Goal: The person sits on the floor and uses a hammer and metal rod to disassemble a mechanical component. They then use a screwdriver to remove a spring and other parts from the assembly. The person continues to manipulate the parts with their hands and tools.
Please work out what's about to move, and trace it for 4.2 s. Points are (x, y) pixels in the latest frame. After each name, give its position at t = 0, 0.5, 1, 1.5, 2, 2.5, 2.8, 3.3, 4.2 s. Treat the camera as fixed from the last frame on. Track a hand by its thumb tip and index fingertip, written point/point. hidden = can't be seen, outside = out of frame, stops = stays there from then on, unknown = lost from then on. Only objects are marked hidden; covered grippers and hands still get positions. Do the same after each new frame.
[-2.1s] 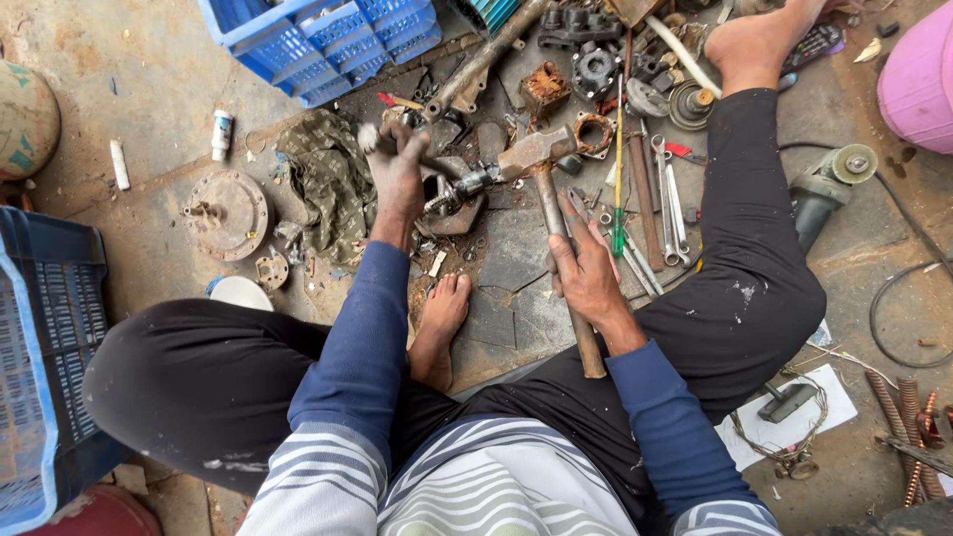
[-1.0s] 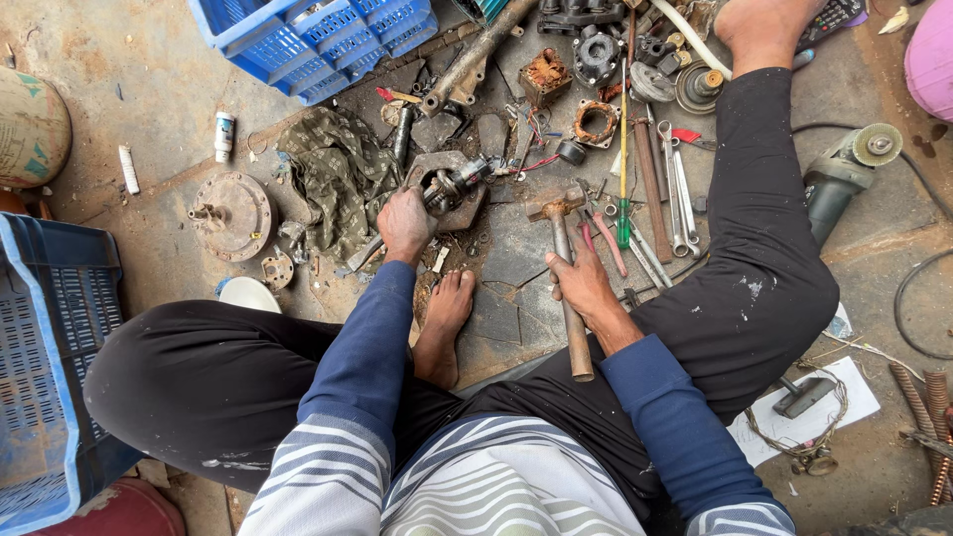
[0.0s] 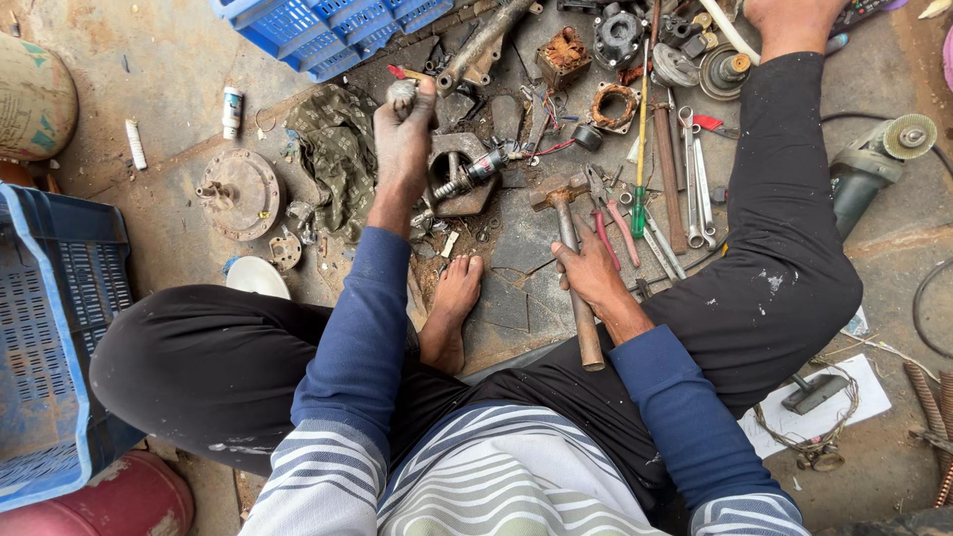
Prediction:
hammer with metal handle: (570, 246) (575, 246) (573, 245) (553, 188) (485, 203) (512, 205) (572, 218) (553, 229) (576, 219)
steel chisel rod: (402, 107) (428, 144) (441, 149) (447, 157) (447, 160) (439, 157) (426, 136) (439, 140) (530, 242)
left hand: (428, 89)/(431, 122) (455, 114)/(456, 145) (473, 126)/(468, 157) (482, 147)/(460, 167) (481, 147)/(465, 122) (476, 152)/(475, 141) (460, 138)/(441, 144) (469, 139)/(442, 131) (519, 203)/(507, 185)
right hand: (552, 248)/(572, 213) (557, 248)/(579, 214) (554, 247)/(577, 212) (549, 233)/(578, 160) (498, 239)/(489, 173) (518, 237)/(527, 175) (550, 224)/(558, 197) (539, 224)/(544, 227) (563, 215)/(585, 216)

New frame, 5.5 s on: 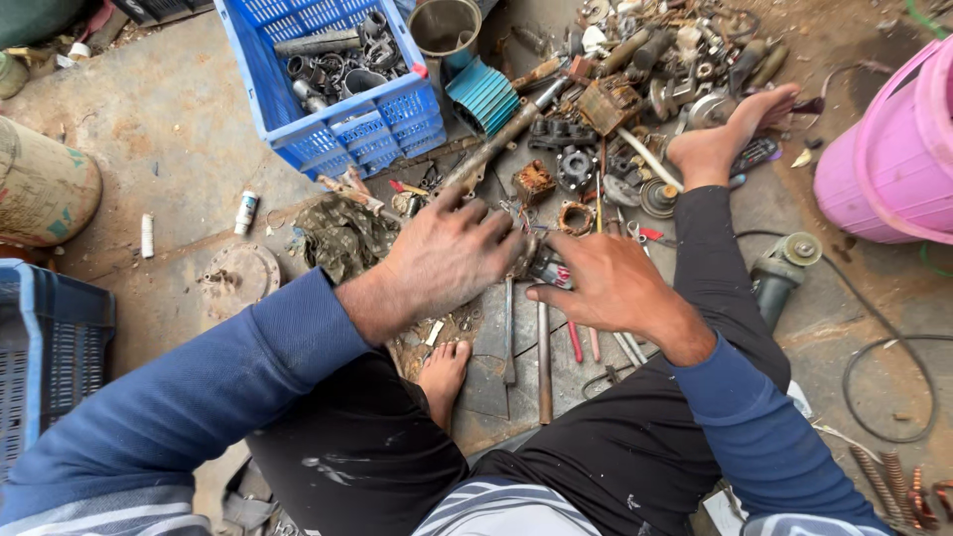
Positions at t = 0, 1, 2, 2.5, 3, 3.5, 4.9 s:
spring-loaded shaft assembly with black cylinder: (506, 250) (521, 236) (499, 230) (508, 247) (496, 243) (470, 199) (437, 185)
left hand: (504, 256)/(517, 223) (506, 223)/(507, 184) (490, 190)/(466, 188) (492, 212)/(488, 192) (484, 202)/(474, 183) (460, 142)/(428, 181) (436, 128)/(422, 169)
right hand: (533, 295)/(551, 239) (543, 309)/(545, 268) (536, 311)/(541, 261) (527, 316)/(541, 269) (525, 309)/(533, 265) (541, 285)/(559, 218) (476, 272)/(507, 209)

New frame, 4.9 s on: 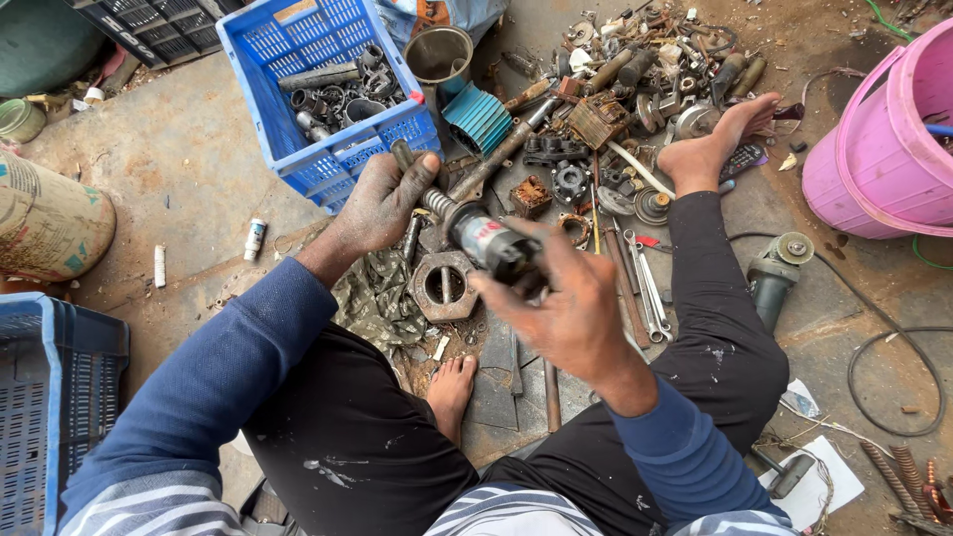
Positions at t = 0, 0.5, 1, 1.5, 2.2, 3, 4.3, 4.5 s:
spring-loaded shaft assembly with black cylinder: (439, 203) (489, 250) (496, 261) (499, 268) (517, 256) (530, 263) (524, 252) (512, 245)
left hand: (436, 156)/(424, 195) (489, 220)/(461, 214) (480, 235)/(479, 214) (481, 242)/(479, 221) (478, 256)/(495, 204) (486, 251)/(506, 223) (524, 235)/(543, 241) (512, 215)/(526, 223)
right hand: (478, 278)/(503, 222) (517, 320)/(505, 286) (508, 320)/(514, 308) (509, 334)/(513, 327) (519, 305)/(522, 280) (527, 296)/(542, 277) (512, 320)/(501, 312) (503, 317)/(494, 312)

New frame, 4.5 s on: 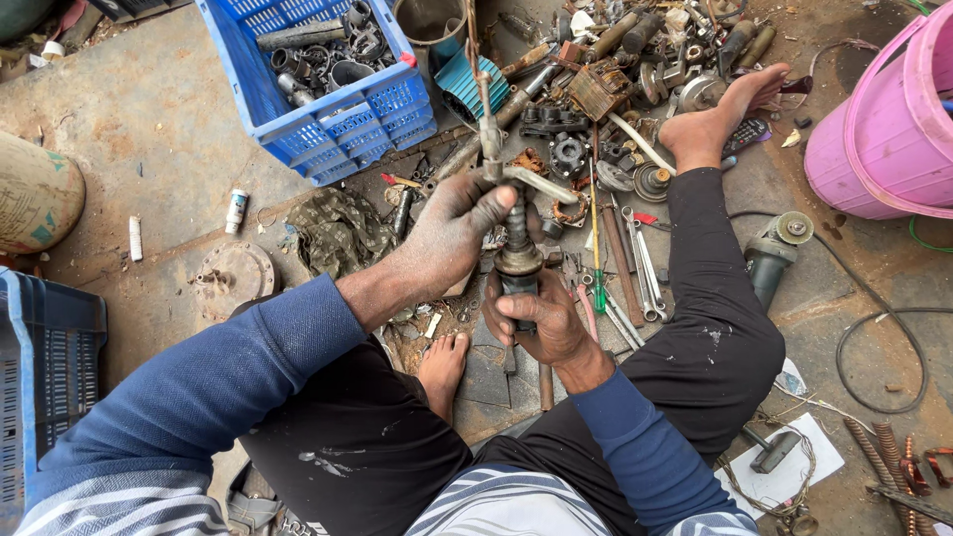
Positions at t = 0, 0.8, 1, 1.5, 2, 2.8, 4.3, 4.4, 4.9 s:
spring-loaded shaft assembly with black cylinder: (515, 225) (507, 220) (505, 219) (499, 208) (503, 214) (524, 217) (556, 238) (554, 238) (548, 241)
left hand: (516, 192)/(531, 201) (503, 186)/(525, 198) (503, 184)/(524, 191) (481, 166)/(520, 172) (497, 181)/(525, 172) (504, 192)/(545, 171) (534, 265)/(518, 230) (530, 270)/(511, 236) (524, 308)/(513, 241)
right hand: (505, 300)/(495, 294) (500, 293)/(491, 296) (501, 291)/(489, 294) (504, 280)/(488, 287) (489, 285)/(489, 287) (499, 276)/(509, 266) (573, 275)/(566, 223) (571, 278)/(563, 226) (586, 255)/(568, 210)

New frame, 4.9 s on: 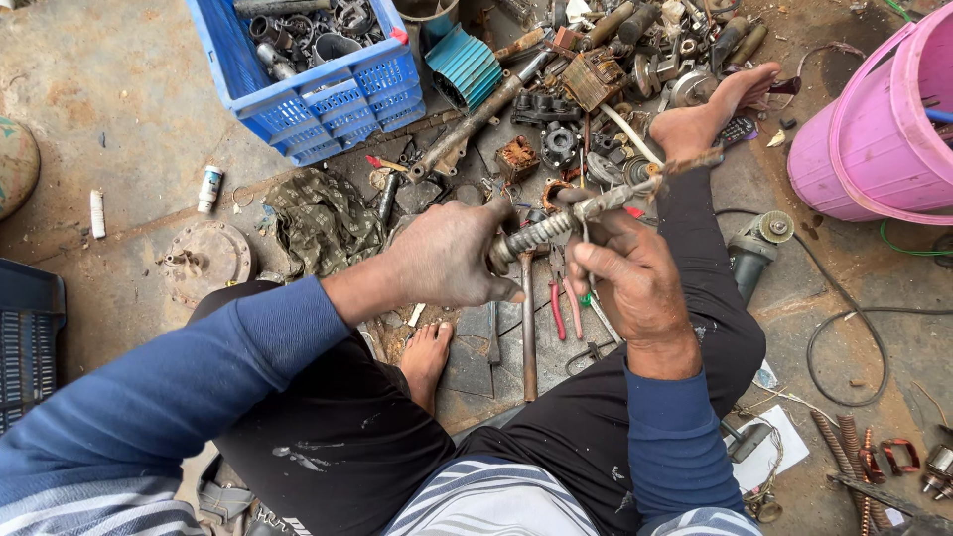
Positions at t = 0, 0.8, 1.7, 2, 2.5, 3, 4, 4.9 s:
spring-loaded shaft assembly with black cylinder: (542, 231) (555, 230) (554, 228) (561, 239) (565, 241) (562, 228) (523, 238) (529, 242)
left hand: (515, 299)/(504, 229) (510, 278)/(491, 226) (489, 257)/(494, 204) (489, 247)/(503, 204) (479, 254)/(500, 207) (486, 249)/(496, 203) (482, 277)/(471, 221) (494, 273)/(498, 219)
right hand: (581, 247)/(564, 200) (582, 235)/(577, 209) (584, 270)/(602, 257) (573, 260)/(600, 201) (589, 262)/(606, 226) (599, 239)/(616, 228) (691, 181)/(695, 171) (555, 276)/(570, 221)

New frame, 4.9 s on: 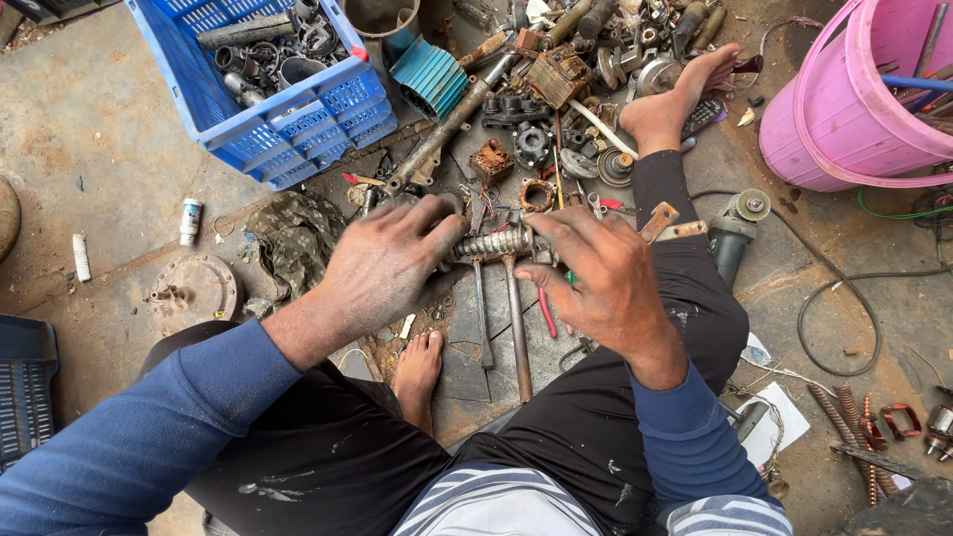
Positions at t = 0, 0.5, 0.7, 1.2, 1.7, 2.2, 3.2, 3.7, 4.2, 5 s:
spring-loaded shaft assembly with black cylinder: (493, 244) (484, 255) (484, 257) (478, 266) (494, 251) (500, 258) (496, 255) (496, 251) (492, 257) (463, 262)
left hand: (462, 278)/(460, 225) (477, 279)/(449, 256) (482, 285)/(459, 261) (478, 295)/(476, 259) (452, 295)/(432, 234) (455, 285)/(438, 243) (465, 305)/(450, 273) (437, 278)/(429, 240) (431, 282)/(422, 253) (410, 237)/(412, 221)
right hand: (522, 276)/(531, 220) (534, 273)/(517, 223) (534, 264)/(517, 228) (533, 263)/(510, 239) (514, 284)/(541, 252) (521, 288)/(525, 235) (521, 278)/(527, 232) (515, 278)/(529, 234) (504, 287)/(531, 250) (476, 300)/(473, 254)

